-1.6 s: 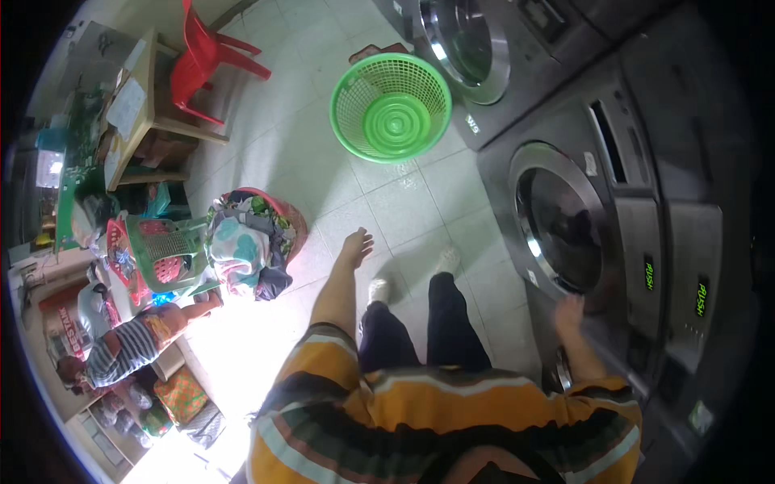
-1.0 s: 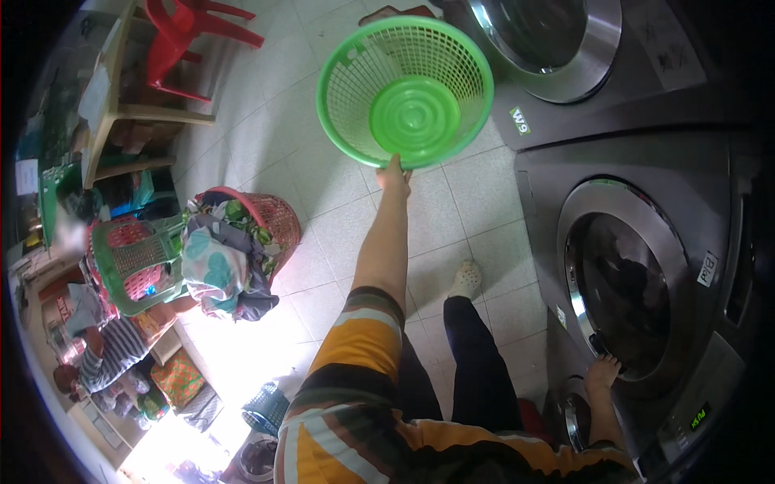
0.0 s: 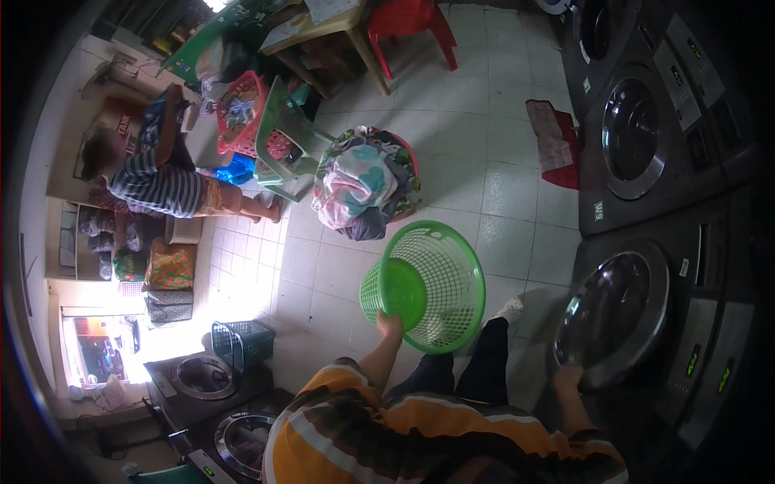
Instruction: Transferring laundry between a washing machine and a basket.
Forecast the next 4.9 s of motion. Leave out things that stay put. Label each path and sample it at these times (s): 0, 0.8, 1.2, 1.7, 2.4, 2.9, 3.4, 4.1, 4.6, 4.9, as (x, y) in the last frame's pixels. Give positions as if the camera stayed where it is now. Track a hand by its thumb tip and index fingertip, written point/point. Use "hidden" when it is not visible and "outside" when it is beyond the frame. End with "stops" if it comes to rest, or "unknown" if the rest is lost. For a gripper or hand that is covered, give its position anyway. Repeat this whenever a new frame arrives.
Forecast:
green plastic laundry basket: (424, 288) (479, 303) (530, 304) (544, 311) (559, 304) stops
round washing machine door: (612, 315) (619, 211) stops
pale grey patterned garment: hidden hidden hidden (650, 315) (596, 286) (596, 286) (596, 286) hidden hidden hidden
yellow-orange garment: hidden hidden hidden (638, 331) (623, 310) (618, 302) (613, 292) stops
black and dusky pink clothes: hidden hidden hidden hidden (640, 297) (613, 310) (578, 290) (599, 286) (599, 286) hidden
red, white and black jersey: hidden hidden hidden hidden hidden (619, 345) (619, 345) (614, 335) (560, 314) (576, 287)
bunch of blue, grey and black clothes: hidden hidden hidden hidden hidden hidden hidden hidden (590, 345) (592, 328)
left hand: (394, 312)/(384, 306) (423, 317)/(419, 306) (478, 310)/(474, 302) (491, 310)/(478, 290) (543, 304)/(540, 301) (604, 281)/(595, 285) (541, 321)/(553, 314) (580, 352)/(592, 337) (518, 338)/(530, 321) (561, 327)/(560, 308)
right hand: (560, 371)/(565, 370) (526, 298)/(530, 285) (634, 329)/(656, 323) (622, 334)/(634, 331) (645, 303)/(656, 300) (590, 326)/(602, 320) (644, 342)/(653, 347) (607, 356)/(620, 358) (536, 349)/(556, 348) (599, 340)/(607, 347)

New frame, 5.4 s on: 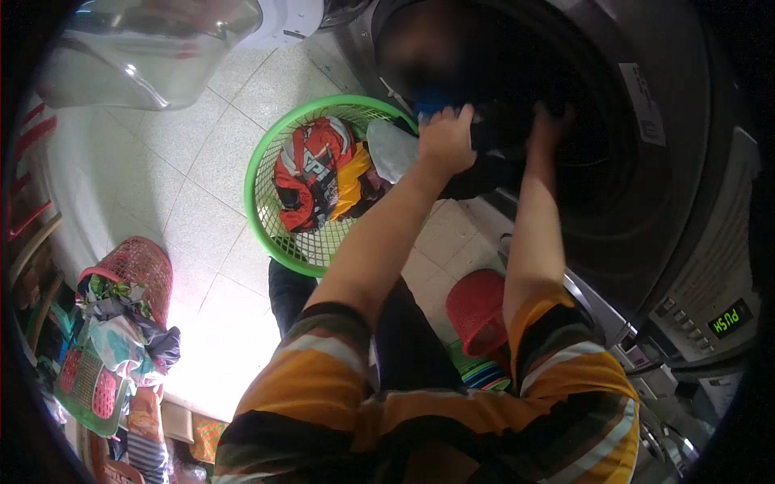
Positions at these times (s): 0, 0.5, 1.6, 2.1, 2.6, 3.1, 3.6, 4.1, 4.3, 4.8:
bunch of blue, grey and black clothes: (448, 145) (382, 195) (305, 175) (305, 175) (305, 175) (305, 175) hidden hidden hidden hidden
light grey garment: hidden hidden hidden (443, 130) (464, 141) (420, 216) (420, 216) (463, 176) (438, 169) (382, 221)
dark red garment: hidden hidden hidden (538, 108) (519, 137) (494, 174) (385, 185) (279, 205) stops
navy and royal blue garment: hidden hidden hidden (412, 67) (447, 59) (418, 113) (379, 101) (379, 95) (377, 100) (348, 151)
left hand: (468, 149)/(465, 112) (332, 270)/(320, 235) (413, 202)/(402, 156) (334, 192)/(331, 163) (468, 100)/(405, 36) (386, 197)/(378, 160) (337, 197)/(332, 179) (430, 94)/(361, 43) (416, 105)/(378, 62) (331, 210)/(316, 189)
right hand: (534, 104)/(563, 103) (372, 239)/(374, 222) (511, 137)/(541, 121) (392, 184)/(408, 162) (537, 97)/(557, 97) (501, 157)/(508, 146) (362, 197)/(369, 179) (481, 194)/(505, 187) (418, 165)/(439, 156) (363, 214)/(353, 204)

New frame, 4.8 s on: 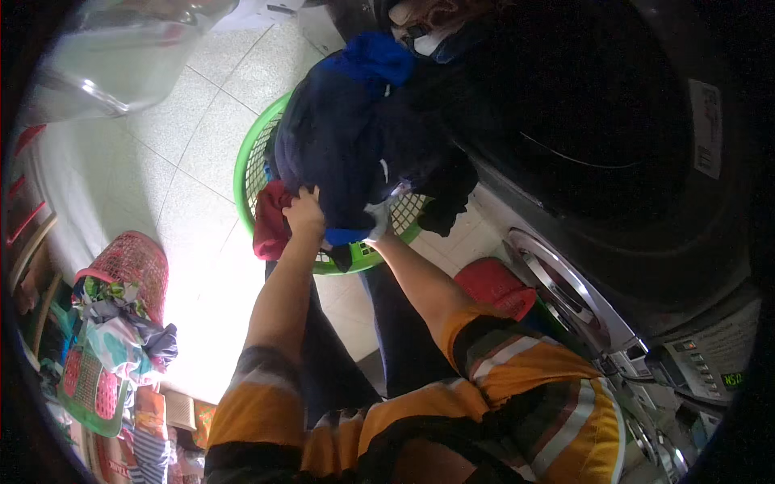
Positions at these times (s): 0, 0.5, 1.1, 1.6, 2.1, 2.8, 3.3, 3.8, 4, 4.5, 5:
navy and royal blue garment: (345, 139) (348, 137) (337, 130) (316, 145) (316, 145) hidden hidden hidden hidden hidden hidden
beige garment: (430, 17) (430, 17) (430, 17) (408, 25) (331, 119) (245, 153) stops
large black garment: hidden hidden hidden (518, 54) (452, 149) (371, 154) (375, 185) (368, 176) (371, 169) (347, 163) (333, 161)
left hand: (327, 203)/(311, 180) (312, 198)/(292, 159) (357, 196)/(344, 151) (488, 54)/outside (379, 256)/(370, 210) (301, 264)/(291, 247) (384, 148)/(353, 101) (328, 165)/(325, 156) (326, 148)/(323, 145) (451, 77)/(417, 27) (441, 90)/(435, 58)
right hand: (361, 207)/(351, 196) (440, 189)/(455, 183) (453, 162)/(466, 157) (546, 54)/(535, 56) (450, 239)/(467, 218) (442, 234)/(442, 215) (468, 140)/(468, 130) (406, 173)/(421, 154) (396, 166)/(414, 145) (423, 171)/(437, 149) (444, 200)/(442, 193)

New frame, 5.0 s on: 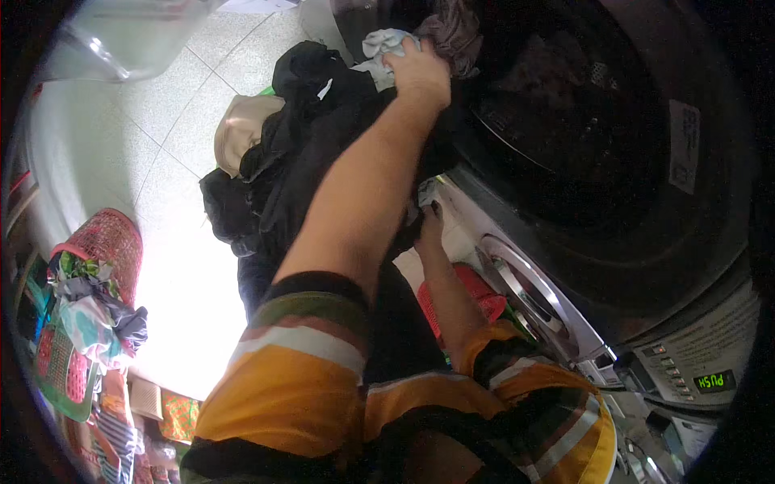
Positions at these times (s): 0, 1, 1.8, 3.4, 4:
large black garment: (321, 151) (292, 127) (290, 119) (226, 199) (226, 199)
white garment with straps: (387, 54) (325, 186) (329, 189) (332, 164) (287, 133)
bunch of grey and orange-patterned clothes: hidden hidden hidden (480, 34) (415, 265)
left hand: (437, 93)/(436, 62) (317, 215)/(320, 193) (325, 213)/(323, 185) (344, 189)/(320, 157) (337, 218)/(350, 182)
right hand: (427, 202)/(425, 195) (351, 214)/(350, 193) (279, 107)/(278, 86) (476, 33)/(478, 30) (430, 408)/(444, 365)

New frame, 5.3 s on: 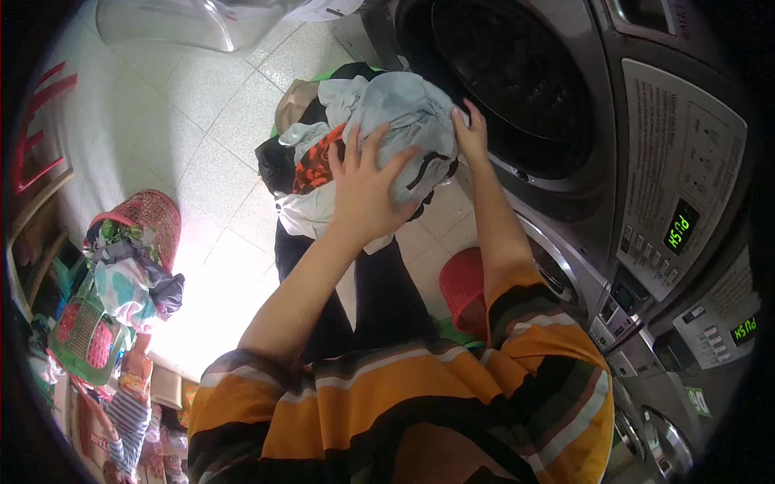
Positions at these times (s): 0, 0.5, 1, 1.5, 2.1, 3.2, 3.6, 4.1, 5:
bunch of grey and orange-patterned clothes: (381, 151) (366, 163) (383, 151) stops
bundle of grey, black and blue-striped clothes: hidden hidden (495, 47) (501, 40) (529, 30) (500, 54) (477, 104) (484, 301) (419, 432)
left hand: (405, 195)/(407, 146) (377, 170)/(371, 144) (382, 163)/(376, 136) (375, 167)/(372, 136) (379, 168)/(372, 136) (388, 146)/(381, 122) (390, 140)/(381, 118) (368, 158)/(405, 151) (405, 416)/(414, 408)
right hand: (450, 111)/(459, 102) (408, 128)/(408, 124) (443, 82)/(449, 78) (489, 52)/(507, 28) (529, 41)/(532, 25) (498, 50)/(509, 37) (501, 121)/(522, 113) (459, 348)/(531, 337) (422, 423)/(436, 400)

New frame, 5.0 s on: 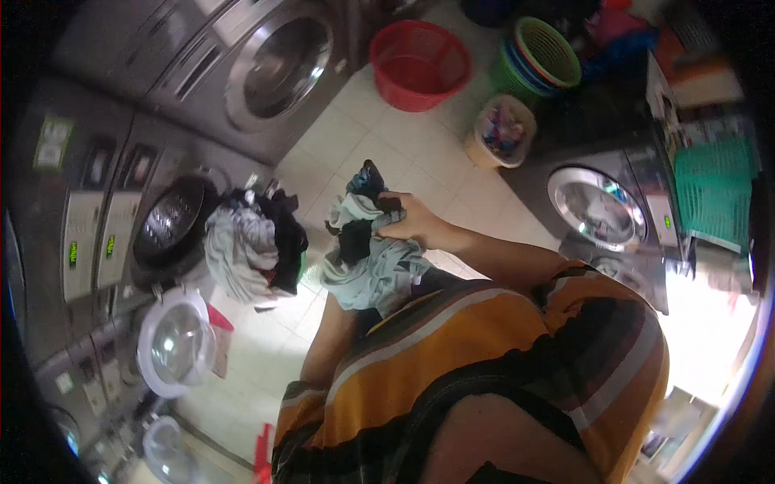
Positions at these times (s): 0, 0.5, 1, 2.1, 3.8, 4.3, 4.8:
round chrome-rimmed dryer door: (596, 209) (596, 209) (596, 209) (608, 207) (611, 276) stops
bundle of grey, black and blue-striped clothes: (369, 248) (491, 250) (559, 218) (558, 197) (595, 199) hidden hidden
left hand: (387, 246)/(388, 226) (503, 240)/(515, 236) (565, 200)/(571, 203) (560, 182)/(564, 181) (588, 184)/(579, 183) (456, 297)/(451, 295) (491, 297)/(489, 296)
right hand: (379, 231)/(374, 199) (511, 235)/(512, 216) (571, 209)/(573, 195) (569, 186)/(568, 178) (616, 208)/(613, 202) (533, 292)/(530, 289) (531, 252)/(531, 252)

